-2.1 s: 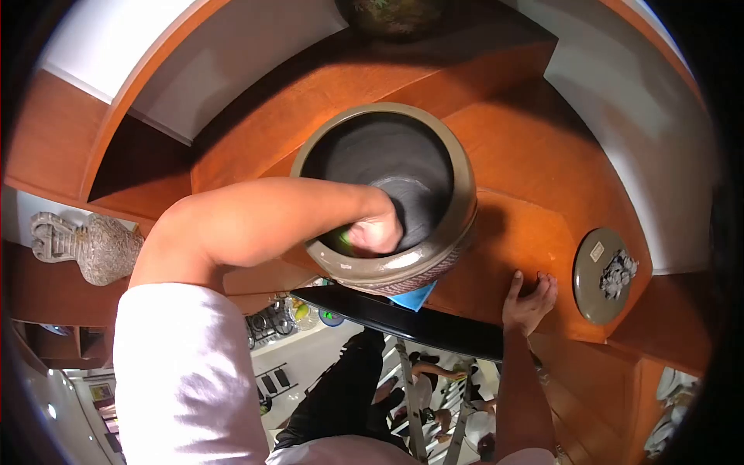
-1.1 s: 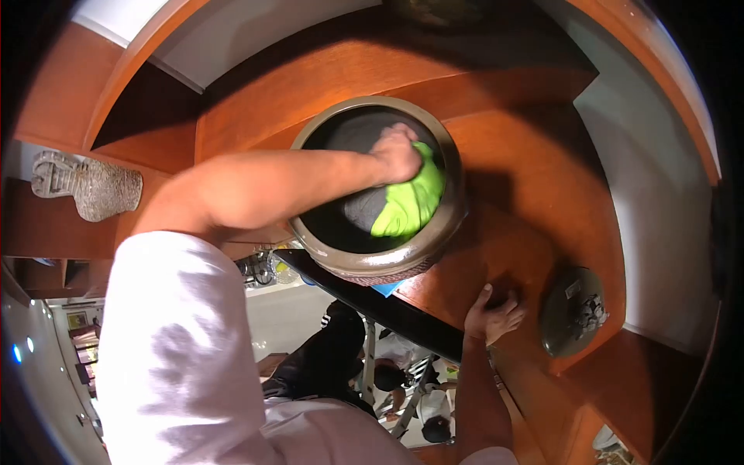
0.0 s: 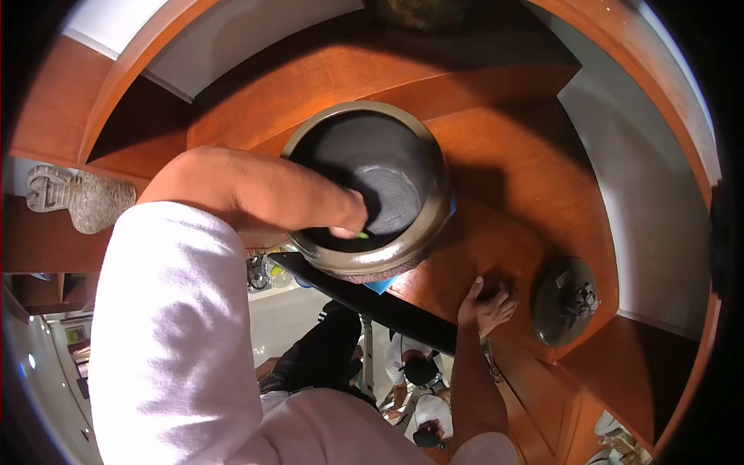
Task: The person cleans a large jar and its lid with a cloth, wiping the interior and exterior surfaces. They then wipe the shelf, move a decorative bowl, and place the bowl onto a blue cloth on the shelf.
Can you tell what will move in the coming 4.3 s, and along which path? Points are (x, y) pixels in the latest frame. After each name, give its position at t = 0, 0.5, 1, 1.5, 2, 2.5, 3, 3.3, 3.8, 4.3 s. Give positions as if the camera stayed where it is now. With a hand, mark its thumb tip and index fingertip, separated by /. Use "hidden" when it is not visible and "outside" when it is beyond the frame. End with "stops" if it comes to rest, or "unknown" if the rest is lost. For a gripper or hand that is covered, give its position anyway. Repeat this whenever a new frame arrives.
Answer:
large olive carved ceramic jar: (367, 192) (367, 192) (367, 192) (367, 192) (367, 192) (373, 195) (371, 195) (373, 196) (455, 210) (559, 273)
olive lid with lion figurine: (563, 301) (563, 301) (563, 301) (563, 301) (563, 301) (563, 300) (557, 301) (531, 340) (381, 407) (363, 418)
lime green cloth: (362, 235) (368, 210) (375, 183) (410, 164) (332, 176) (344, 263) (340, 256) (343, 256) (487, 247) (596, 312)
left hand: (347, 228)/(346, 223) (385, 241)/(392, 238) (327, 203)/(337, 195) (423, 170)/(427, 166) (286, 155)/(303, 167) (365, 291)/(337, 250) (366, 270)/(331, 245) (368, 266)/(333, 242) (516, 245)/(494, 198) (617, 324)/(612, 266)
right hand: (482, 278)/(504, 284) (483, 279)/(504, 284) (481, 279)/(505, 284) (483, 279)/(508, 282) (484, 282)/(507, 288) (587, 300)/(605, 318) (574, 312)/(585, 318) (545, 394)/(555, 394) (403, 450)/(411, 448) (377, 458)/(381, 459)

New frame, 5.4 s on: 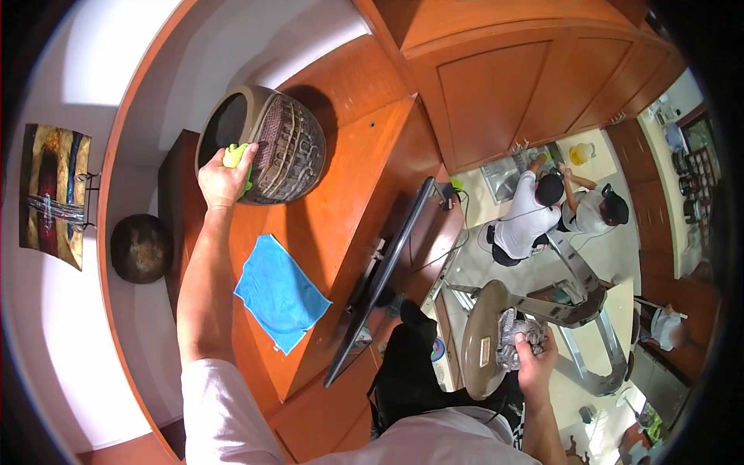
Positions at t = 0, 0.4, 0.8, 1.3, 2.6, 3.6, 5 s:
olive lid with lion figurine: (488, 339) (477, 325) (427, 320) (422, 370) (209, 134) (221, 136) (218, 149)
lime green cloth: (237, 159) (157, 191) (279, 294) (274, 298) (274, 298) (274, 298) (271, 313)
left hand: (255, 148)/(224, 151) (155, 213)/(160, 213) (252, 290)/(257, 295) (372, 399)/(385, 368) (179, 165)/(197, 180) (193, 159)/(195, 179) (280, 322)/(273, 322)
right hand: (520, 335)/(526, 327) (504, 322)/(517, 306) (442, 312)/(447, 287) (394, 404)/(352, 358) (207, 84)/(233, 81) (233, 95)/(250, 83) (292, 272)/(285, 261)

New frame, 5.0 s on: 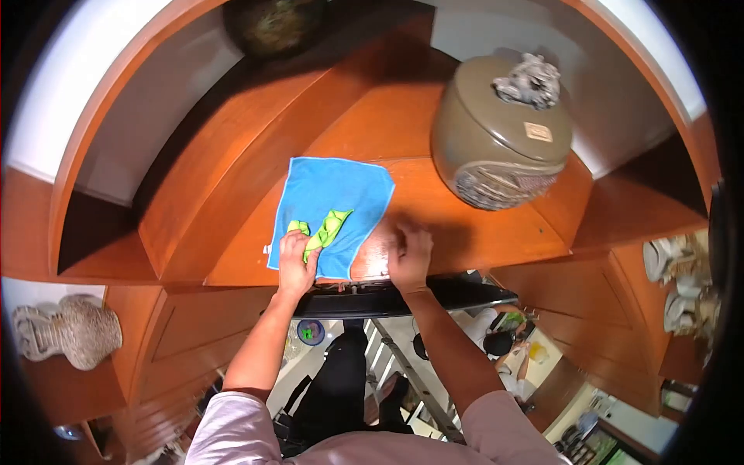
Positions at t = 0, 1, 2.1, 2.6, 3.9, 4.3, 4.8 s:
lime green cloth: (320, 232) (254, 301) (275, 270) (355, 214) stops
blue cloth: (332, 212) (290, 209) (507, 232) (591, 226) (623, 286) (551, 225) (551, 201)
left hand: (316, 248)/(309, 240) (239, 299)/(242, 290) (269, 270)/(268, 263) (366, 245)/(352, 218) (371, 240)/(354, 214) (377, 247)/(354, 218) unknown
right hand: (393, 238)/(401, 224) (270, 230)/(272, 202) (499, 226)/(517, 211) (606, 225)/(615, 215) (675, 272)/(667, 269) (575, 231)/(575, 227) (552, 201)/(561, 199)

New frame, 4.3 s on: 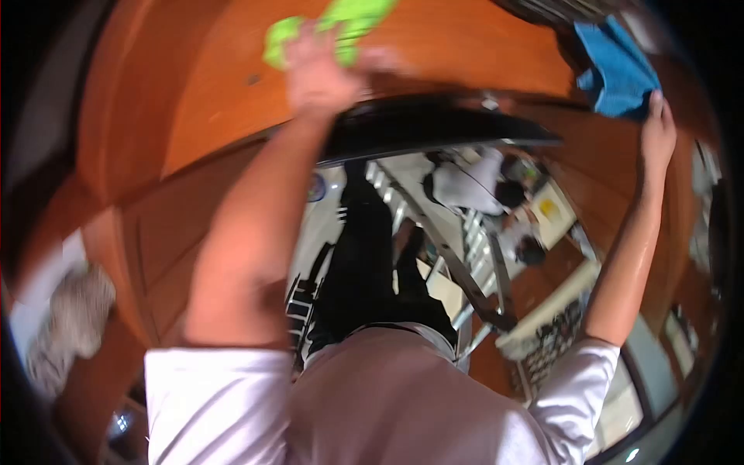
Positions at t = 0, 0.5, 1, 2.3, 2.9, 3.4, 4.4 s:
blue cloth: (616, 67) (588, 48) (567, 26) hidden (568, 32) (578, 26) (561, 48)
right hand: (654, 88)/(647, 83) (593, 47)/(601, 50) (565, 49)/(576, 53) (570, 45)/(578, 51) (583, 44)/(591, 53) (584, 42)/(594, 51) (561, 54)/(578, 59)

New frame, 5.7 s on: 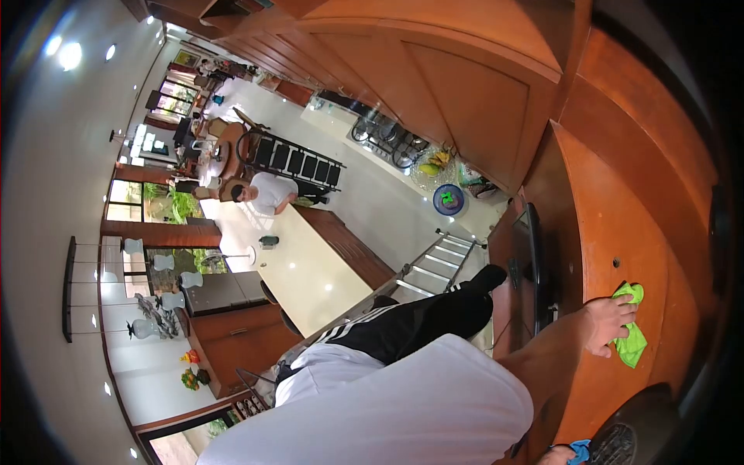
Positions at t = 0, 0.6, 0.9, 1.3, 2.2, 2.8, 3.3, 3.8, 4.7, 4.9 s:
blue cloth: (579, 451) (578, 452) (578, 452) (578, 451) (579, 451) (579, 452) (569, 457) (569, 462) outside outside
right hand: (577, 441)/(574, 457) (574, 445)/(571, 461) (575, 446)/(571, 461) (576, 444)/(571, 459) (579, 442)/(575, 456) (579, 446)/(574, 459) (563, 459)/outside (567, 460)/outside (575, 451)/(565, 462) (578, 450)/(568, 463)

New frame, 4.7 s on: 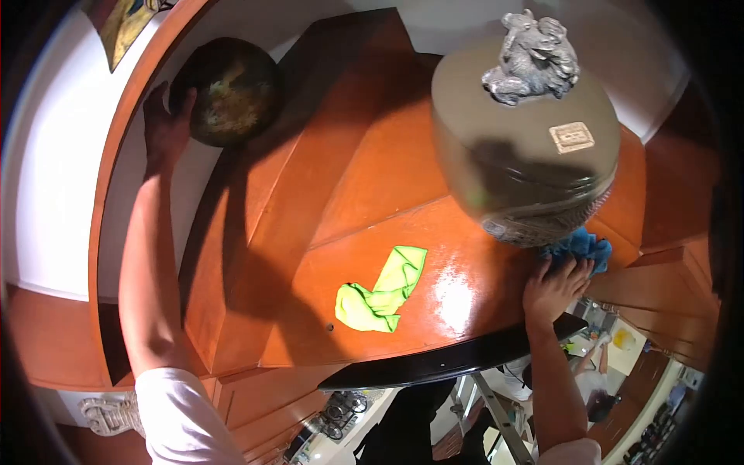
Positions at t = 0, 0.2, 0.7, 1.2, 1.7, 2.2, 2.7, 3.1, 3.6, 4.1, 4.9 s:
lime green cloth: (382, 292) (382, 292) (383, 289) (191, 314) (199, 323) stops
blue cloth: (578, 250) (578, 250) (571, 244) (563, 262) (445, 424) (341, 359) (358, 283) (378, 278) (385, 271) stops
left hand: (193, 90)/(167, 85) (201, 73)/(184, 67) (375, 323)/(365, 306) (177, 341)/(163, 342) (381, 462)/(378, 451) (205, 365)/(212, 346) (312, 361)/(310, 346) (318, 275)/(313, 262) (364, 292)/(334, 259) (278, 221)/(263, 209) (203, 58)/(187, 66)
right hand: (551, 257)/(573, 254) (548, 255)/(571, 251) (553, 260)/(570, 255) (547, 304)/(554, 302) outside/(433, 459) (357, 381)/(336, 355) (432, 339)/(414, 327) (373, 252)/(373, 227) (384, 265)/(388, 228) (412, 303)/(420, 261) (439, 308)/(458, 278)

